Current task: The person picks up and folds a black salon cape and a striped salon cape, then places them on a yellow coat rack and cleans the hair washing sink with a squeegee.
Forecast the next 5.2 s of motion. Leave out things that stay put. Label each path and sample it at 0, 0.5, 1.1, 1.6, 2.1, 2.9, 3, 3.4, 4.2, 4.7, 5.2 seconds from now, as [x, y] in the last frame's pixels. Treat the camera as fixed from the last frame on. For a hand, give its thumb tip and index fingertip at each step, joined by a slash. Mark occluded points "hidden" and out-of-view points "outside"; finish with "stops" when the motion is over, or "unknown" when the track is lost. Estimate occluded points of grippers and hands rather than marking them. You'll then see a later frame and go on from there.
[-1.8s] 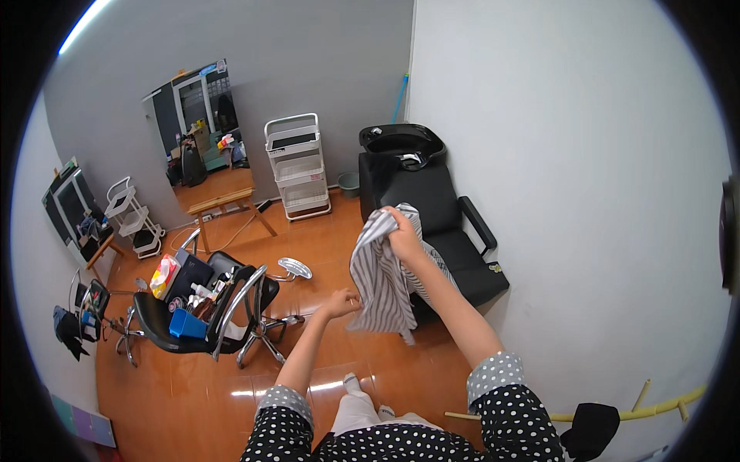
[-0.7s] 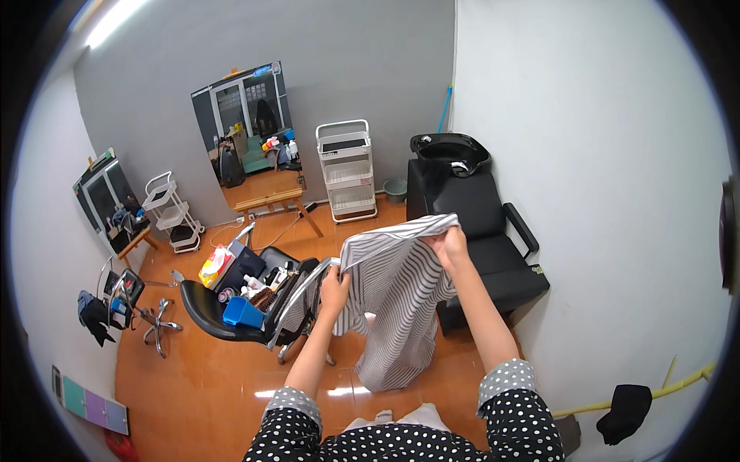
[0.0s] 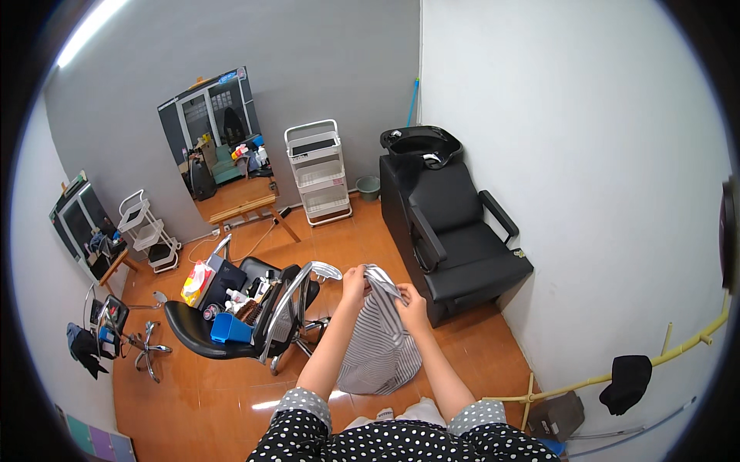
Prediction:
gray and white striped salon cape: [379, 337] [393, 338] [443, 309] [467, 266] [498, 236] [478, 286] [478, 290] [480, 291] [510, 259] [499, 278] [483, 268]
left hand: [365, 265]/[364, 270] [397, 290]/[397, 268] [444, 245]/[445, 237] [465, 181]/[465, 177] [465, 158]/[467, 151] [468, 231]/[470, 228] [467, 232]/[470, 229] [473, 233]/[475, 229] [442, 228]/[441, 221] [362, 262]/[363, 264] [345, 184]/[351, 183]
right hand: [396, 299]/[398, 286] [402, 281]/[400, 277] [469, 252]/[468, 247] [504, 230]/[503, 231] [538, 175]/[539, 170] [480, 251]/[478, 233] [481, 247]/[480, 235] [497, 231]/[499, 229] [579, 196]/[583, 196] [605, 218]/[610, 227] [593, 211]/[597, 217]

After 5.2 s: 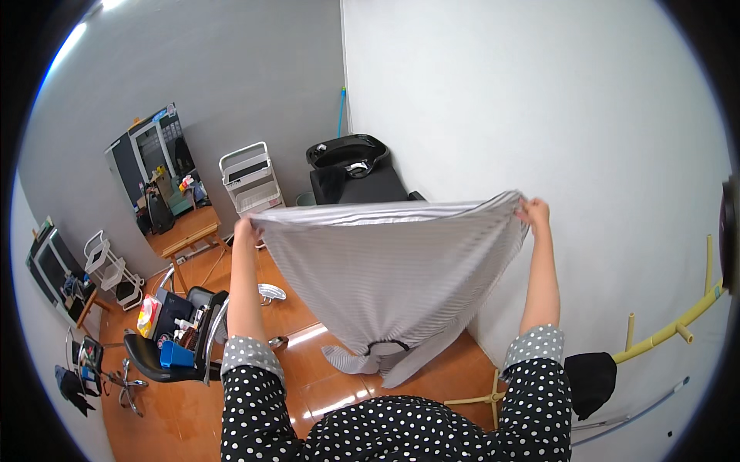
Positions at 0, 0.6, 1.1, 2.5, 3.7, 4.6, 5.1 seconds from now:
gray and white striped salon cape: [387, 277] [381, 238] [391, 260] [375, 277] [380, 265] [376, 327] [378, 329]
left hand: [248, 210]/[255, 208] [210, 158]/[214, 147] [227, 209]/[227, 205] [226, 233]/[230, 232] [240, 208]/[243, 205] [354, 310]/[355, 309] [371, 297]/[374, 295]
right hand: [522, 197]/[527, 203] [549, 147]/[548, 156] [520, 180]/[524, 186] [506, 205]/[510, 207] [513, 196]/[514, 198] [390, 296]/[390, 299] [378, 288]/[380, 289]

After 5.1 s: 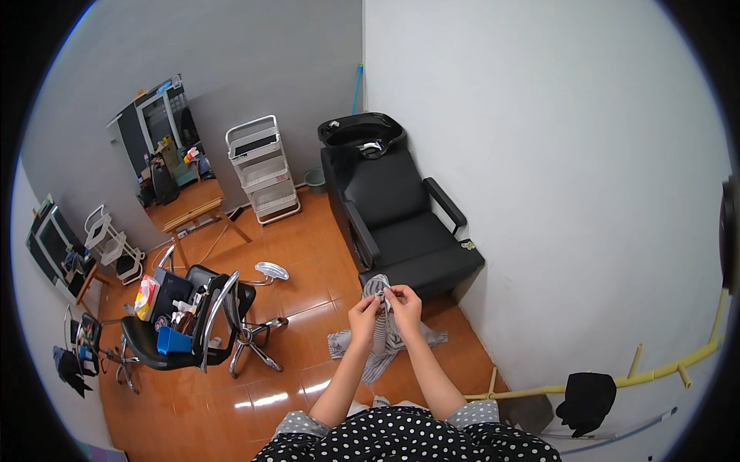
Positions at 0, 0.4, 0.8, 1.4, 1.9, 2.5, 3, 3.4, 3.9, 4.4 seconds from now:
gray and white striped salon cape: [383, 333] [377, 336] [363, 342] [359, 308] [362, 295] [344, 259] [336, 242] [340, 269] [343, 272] [332, 207]
left hand: [378, 298]/[380, 296] [372, 297]/[375, 296] [354, 292]/[359, 291] [333, 295]/[336, 283] [329, 276]/[345, 256] [276, 199]/[271, 190] [260, 196]/[261, 181] [276, 245]/[278, 237] [267, 238]/[266, 228] [244, 109]/[238, 81]
right hand: [386, 290]/[388, 291] [380, 292]/[386, 290] [361, 297]/[362, 287] [380, 250]/[379, 248] [402, 234]/[402, 230] [462, 189]/[466, 185] [467, 150]/[473, 146] [422, 192]/[426, 188] [433, 205]/[436, 202] [471, 102]/[471, 99]

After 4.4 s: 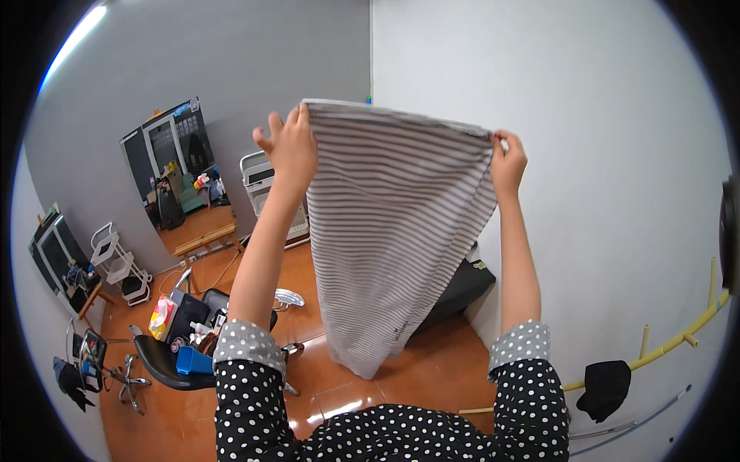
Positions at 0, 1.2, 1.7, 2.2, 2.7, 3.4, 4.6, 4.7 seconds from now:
gray and white striped salon cape: [387, 225] [397, 243] [383, 254] [377, 257] [367, 248] [380, 208] [386, 231] [387, 226]
left hand: [304, 133]/[302, 106] [301, 128]/[300, 129] [293, 149]/[288, 150] [280, 156]/[276, 157] [278, 140]/[275, 141] [260, 93]/[268, 103] [282, 120]/[284, 128] [288, 116]/[291, 124]
right hand: [497, 137]/[497, 135] [472, 140]/[472, 137] [456, 160]/[459, 154] [446, 171]/[448, 164] [450, 173]/[449, 169] [480, 96]/[470, 82] [462, 129]/[451, 125] [464, 126]/[454, 126]

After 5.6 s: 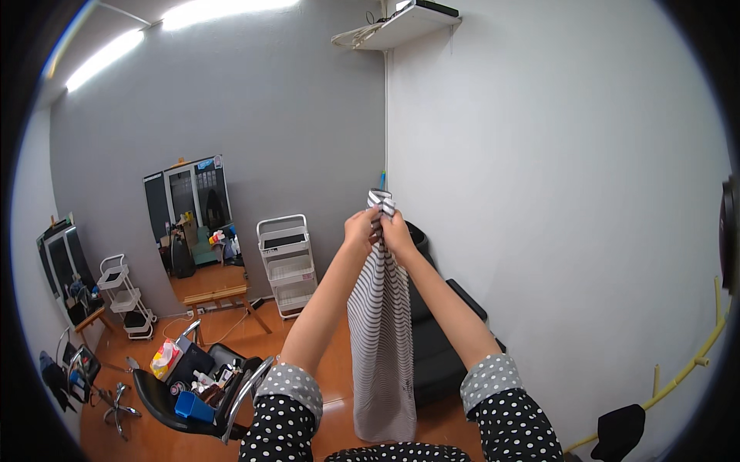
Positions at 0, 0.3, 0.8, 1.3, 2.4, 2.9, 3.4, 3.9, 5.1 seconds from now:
gray and white striped salon cape: [382, 323] [372, 318] [367, 292] [363, 294] [411, 304] [407, 316] [385, 314] [386, 312] [380, 304]
left hand: [376, 206]/[376, 210] [384, 201]/[379, 205] [394, 303]/[359, 292] [355, 353]/[346, 352] [385, 210]/[386, 209] [379, 221]/[372, 219] [346, 191]/[346, 194] [375, 225]/[369, 226] [371, 354]/[384, 354]
right hand: [382, 216]/[384, 214] [376, 223]/[385, 213] [386, 192]/[397, 191] [401, 189]/[407, 184] [450, 207]/[443, 205] [425, 225]/[421, 221] [417, 238]/[412, 236] [418, 223]/[411, 220] [394, 210]/[401, 197]

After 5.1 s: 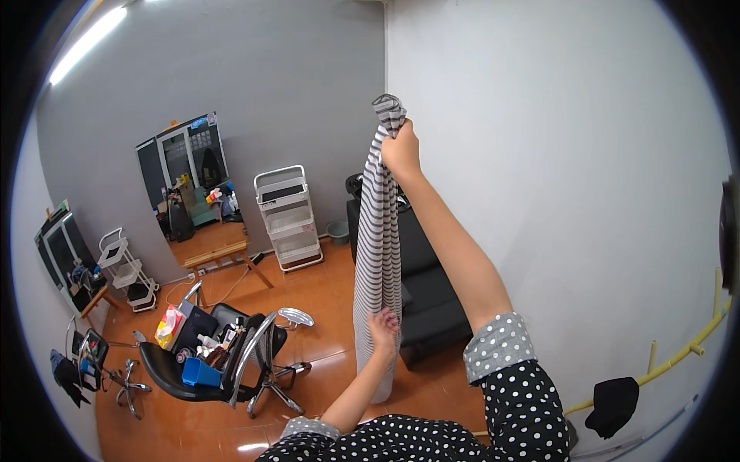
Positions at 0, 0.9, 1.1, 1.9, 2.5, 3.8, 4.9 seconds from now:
gray and white striped salon cape: [379, 248] [402, 243] [394, 254] [462, 285] [394, 304] [536, 420] [636, 349]
left hand: [371, 306]/[386, 305] [412, 324]/[371, 318] [429, 315]/[386, 315] [354, 305]/[369, 295] [377, 281]/[396, 277] [516, 378]/[539, 385] [663, 305]/[660, 320]
right hand: [393, 136]/[401, 123] [422, 151]/[424, 135] [403, 152]/[414, 137] [570, 250]/[566, 240] [492, 358]/[499, 355] [571, 391]/[564, 392] [662, 351]/[662, 344]

